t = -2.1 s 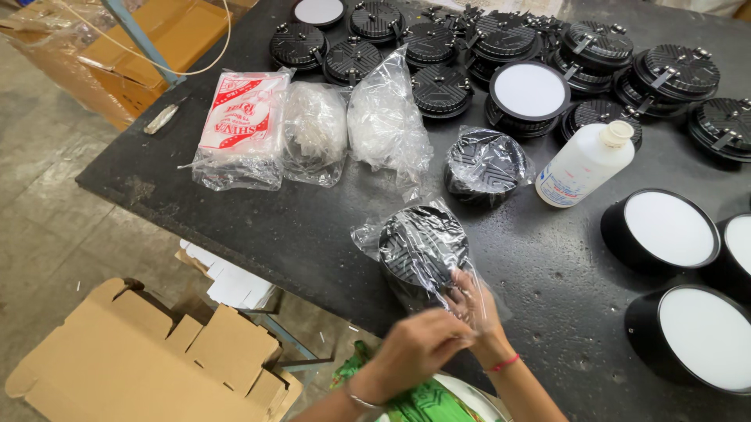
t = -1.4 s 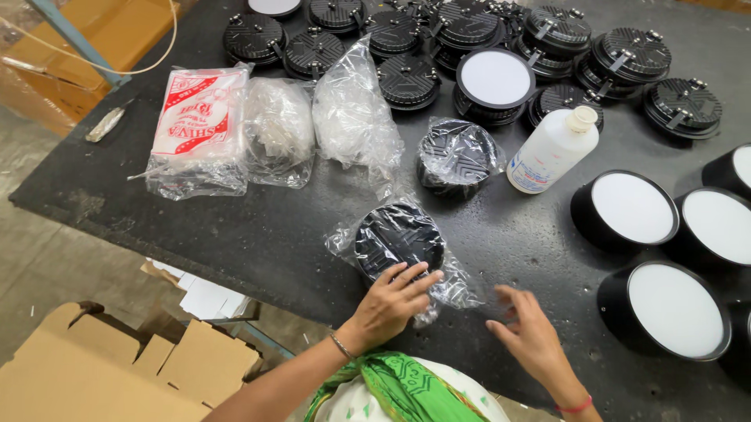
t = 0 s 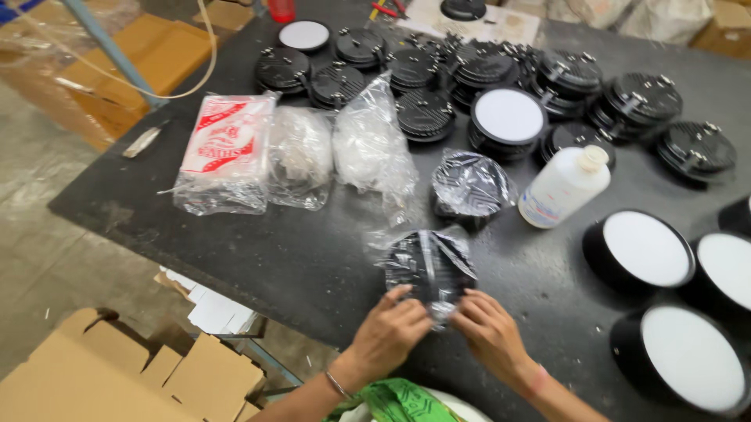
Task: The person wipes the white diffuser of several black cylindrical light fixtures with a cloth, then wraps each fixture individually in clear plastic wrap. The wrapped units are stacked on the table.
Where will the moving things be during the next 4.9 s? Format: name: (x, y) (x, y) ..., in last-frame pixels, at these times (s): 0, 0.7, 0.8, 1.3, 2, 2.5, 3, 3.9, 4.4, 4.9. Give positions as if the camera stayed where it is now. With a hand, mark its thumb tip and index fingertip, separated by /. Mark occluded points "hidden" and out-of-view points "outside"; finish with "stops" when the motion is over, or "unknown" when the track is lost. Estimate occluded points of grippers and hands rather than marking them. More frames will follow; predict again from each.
black cylindrical light fixture: (429, 272) (477, 171) stops
black cylindrical light fixture: (681, 358) (681, 358) (681, 358) (681, 358) (681, 358) (681, 358) (681, 358) (673, 353) (642, 419) outside
clear plastic bag: (425, 267) (480, 166) stops
clear plastic bag: hidden hidden hidden (382, 238) (440, 296) (456, 315) (456, 319) (456, 315) (472, 319) (472, 317)
left hand: (421, 324)/(430, 318) (422, 198)/(409, 169) (400, 196)/(390, 169) (341, 273)/(334, 216) (394, 299)/(393, 257) (394, 300)/(388, 269) (402, 313)/(396, 266) (490, 320)/(469, 274) (541, 362)/(521, 302) (520, 370)/(530, 373)
right hand: (464, 327)/(455, 314) (486, 201)/(491, 194) (480, 205)/(491, 188) (446, 251)/(446, 244) (464, 354)/(489, 290) (526, 378)/(504, 357) (476, 325)/(474, 271) (655, 401)/(676, 380) outside outside

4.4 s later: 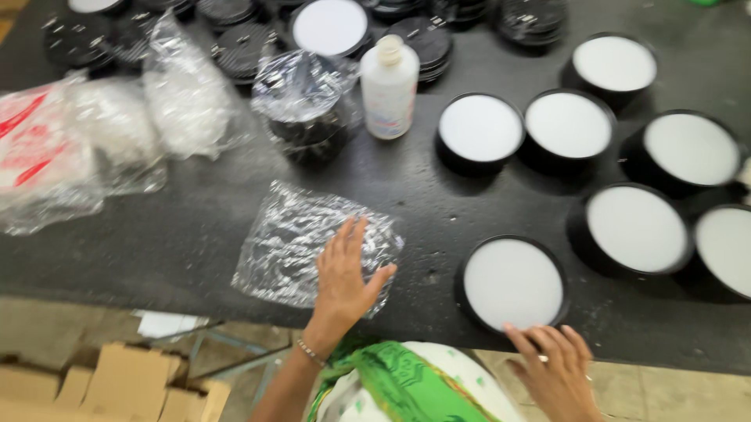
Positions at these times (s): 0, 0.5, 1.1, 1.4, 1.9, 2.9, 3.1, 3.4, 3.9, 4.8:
black cylindrical light fixture: (512, 285) (500, 310) (456, 291) (417, 286) (400, 270) (375, 275) (372, 255) (368, 251) (366, 229) (314, 217)
clear plastic bag: (317, 249) (318, 247) (322, 247) (327, 231) (322, 227) (318, 226) (342, 215) (339, 214) (352, 222) (323, 240)
left hand: (393, 267)/(362, 218) (377, 281)/(383, 280) (364, 277)/(380, 239) (365, 286)/(390, 240) (372, 290)/(394, 250) (412, 244)/(412, 239) (420, 256)/(422, 247) (362, 281)/(333, 262) (362, 300)/(360, 299) (314, 311)/(310, 257)
right hand: (508, 357)/(512, 324) (518, 359)/(521, 353) (505, 265)/(493, 256) (453, 251)/(439, 247) (426, 230)/(421, 226) (425, 281)/(424, 255) (423, 262)/(429, 242) (414, 283)/(425, 265) (397, 265)/(392, 253) (397, 264)/(421, 227)

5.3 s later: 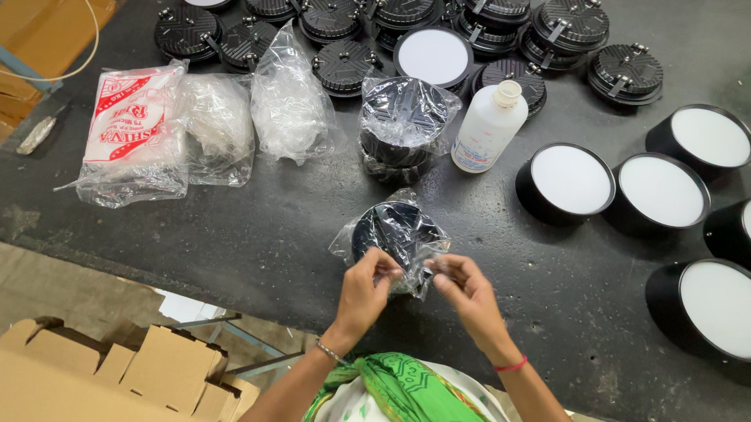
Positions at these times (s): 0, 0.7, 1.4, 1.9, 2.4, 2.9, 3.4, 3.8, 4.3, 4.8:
black cylindrical light fixture: (395, 243) (430, 242) (474, 182) (467, 182) stops
clear plastic bag: (395, 244) (429, 240) (477, 179) (470, 179) stops
clear plastic bag: hidden hidden hidden hidden hidden (369, 220) (418, 251) (464, 281) (490, 286) (499, 298)
left hand: (395, 274)/(393, 268) (416, 286)/(421, 266) (351, 206)/(350, 191) (256, 163)/(243, 142) (295, 151)/(301, 130) (300, 148)/(305, 128) (383, 219)/(376, 199) (427, 233)/(418, 212) (535, 364)/(527, 338) (523, 345)/(508, 322)
right hand: (439, 282)/(438, 262) (445, 288)/(442, 278) (473, 223)/(477, 213) (382, 203)/(383, 191) (298, 150)/(302, 152) (419, 259)/(415, 264) (492, 295)/(483, 289) (551, 300)/(550, 293) (529, 297)/(527, 266) (542, 318)/(545, 295)

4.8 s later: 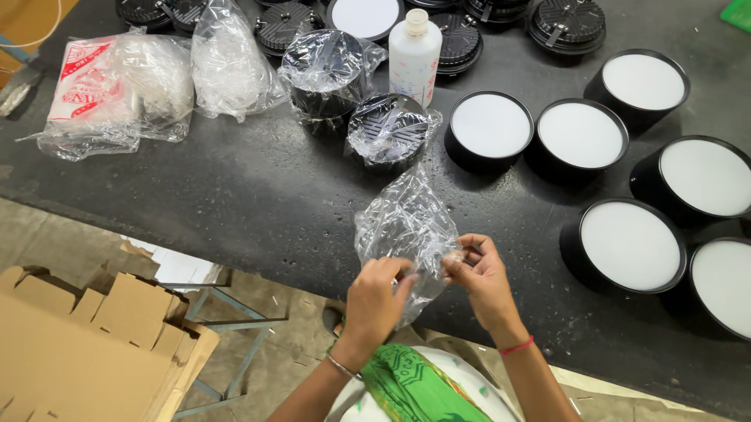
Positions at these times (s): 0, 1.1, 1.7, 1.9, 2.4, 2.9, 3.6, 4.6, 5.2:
black cylindrical light fixture: (488, 130) (488, 130) (488, 130) (488, 130) (488, 130) (488, 130) (488, 130) (488, 130) (496, 181)
clear plastic bag: (407, 240) (470, 271) (436, 244) (431, 244) (415, 249) (376, 246) (391, 249) (390, 254) (385, 243)
left hand: (418, 281)/(407, 259) (395, 241)/(387, 236) (359, 240)/(358, 238) (356, 235)/(354, 235) (352, 234)/(339, 237) (327, 243)/(303, 224) (397, 236)/(388, 202) (393, 229)/(381, 196) (447, 313)/(449, 264)
right hand: (452, 261)/(460, 241) (425, 285)/(447, 221) (425, 277)/(445, 210) (427, 275)/(444, 211) (374, 282)/(351, 253) (429, 271)/(435, 235) (416, 310)/(420, 301) (507, 195)/(507, 178) (490, 238)/(496, 208)

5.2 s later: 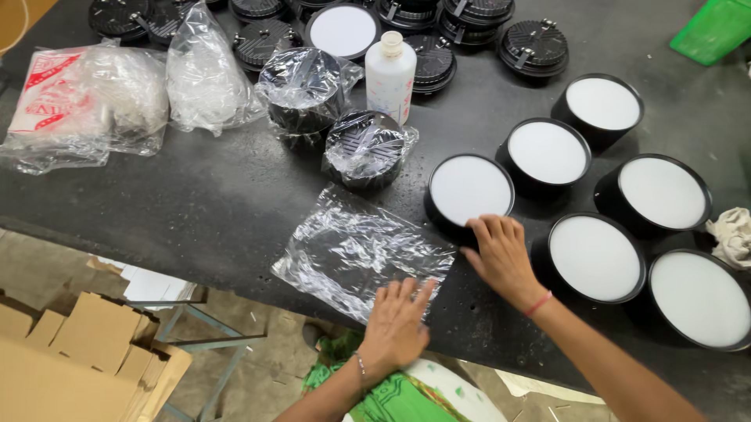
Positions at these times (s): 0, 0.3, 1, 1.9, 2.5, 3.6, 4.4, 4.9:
black cylindrical light fixture: (469, 196) (480, 254) (485, 320) (460, 336) (473, 314) (443, 274) (428, 285) (425, 283)
clear plastic bag: (361, 258) (326, 243) (308, 244) (368, 266) (422, 279) (465, 293) (424, 284) (416, 279)
left hand: (423, 327)/(425, 278) (368, 302)/(366, 281) (347, 289)/(358, 271) (409, 319)/(451, 281) (484, 346)/(515, 300) (467, 374)/(474, 296) (436, 319)/(445, 311) (429, 332)/(422, 316)
right hand: (464, 252)/(470, 223) (463, 329)/(472, 289) (478, 369)/(486, 358) (512, 347)/(492, 340) (520, 327)/(504, 319) (531, 323)/(562, 288) (487, 302)/(481, 289) (462, 332)/(457, 310)

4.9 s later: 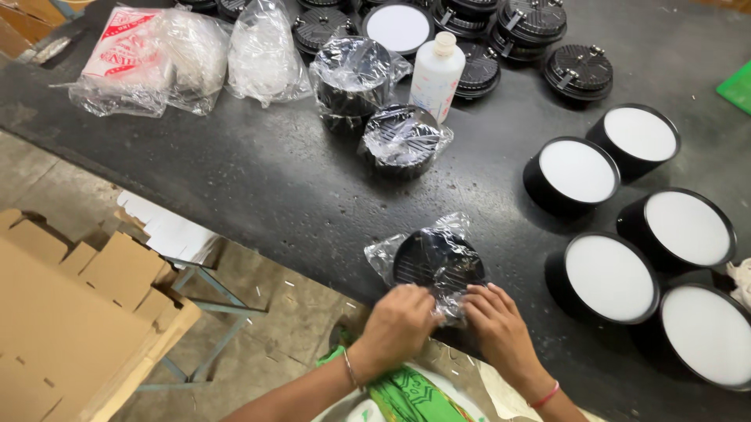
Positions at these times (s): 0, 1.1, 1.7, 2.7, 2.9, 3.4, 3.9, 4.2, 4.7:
black cylindrical light fixture: (438, 272) (416, 123) (409, 119) stops
clear plastic bag: (429, 267) (421, 118) (414, 116) stops
clear plastic bag: hidden hidden hidden (329, 172) (353, 203) (352, 234) (372, 246) (405, 248) (390, 249)
left hand: (434, 318)/(429, 303) (289, 116)/(291, 103) (284, 122)/(295, 97) (296, 92)/(297, 73) (297, 108)/(298, 85) (318, 240)/(314, 225) (314, 217)/(309, 208) (371, 206)/(361, 195) (431, 273)/(434, 252)
right hand: (465, 326)/(464, 304) (414, 162)/(421, 150) (299, 131)/(312, 121) (360, 222)/(365, 235) (383, 255)/(385, 267) (386, 269)/(399, 259) (450, 244)/(449, 243) (469, 284)/(469, 286) (441, 318)/(440, 313)

